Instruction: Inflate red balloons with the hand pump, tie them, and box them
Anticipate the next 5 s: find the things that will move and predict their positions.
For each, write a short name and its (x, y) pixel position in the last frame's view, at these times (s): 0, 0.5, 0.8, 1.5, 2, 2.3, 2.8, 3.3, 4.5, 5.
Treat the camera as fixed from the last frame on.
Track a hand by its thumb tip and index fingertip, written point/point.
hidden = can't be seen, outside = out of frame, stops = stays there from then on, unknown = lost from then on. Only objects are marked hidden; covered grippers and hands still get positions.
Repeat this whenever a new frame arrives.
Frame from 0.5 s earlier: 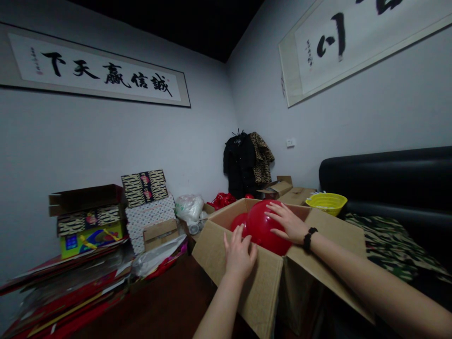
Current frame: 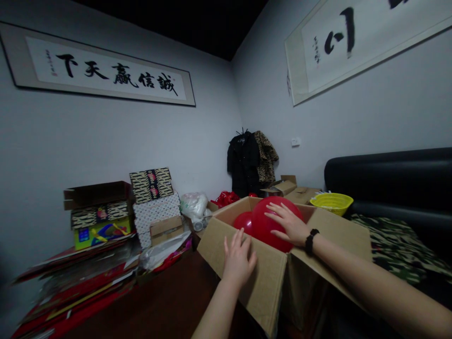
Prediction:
left hand: (254, 253)/(254, 238) (231, 283)/(232, 258) outside/(205, 310) outside outside outside outside outside outside outside
right hand: (273, 232)/(264, 214) (245, 278)/(230, 249) outside/(197, 302) outside outside outside outside outside outside outside

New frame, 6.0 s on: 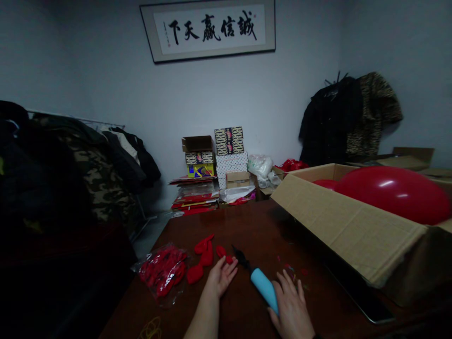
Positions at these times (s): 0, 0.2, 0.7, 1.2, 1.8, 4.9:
blue hand pump: (264, 287) (271, 293) (274, 304) (278, 315) (261, 312) hidden
small red balloon: (222, 252) (223, 252) (222, 251) (222, 252) (222, 252) (214, 257)

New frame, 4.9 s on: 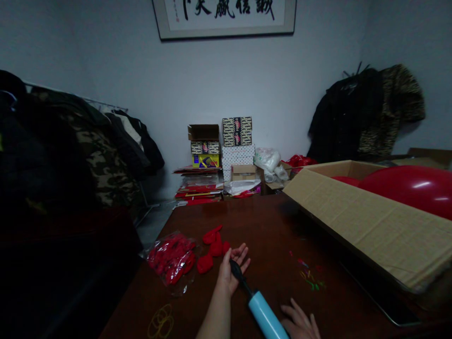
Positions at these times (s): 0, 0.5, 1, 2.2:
left hand: (232, 249)/(236, 253) (236, 252)/(240, 255) (229, 247)/(238, 243) (232, 250)/(239, 245)

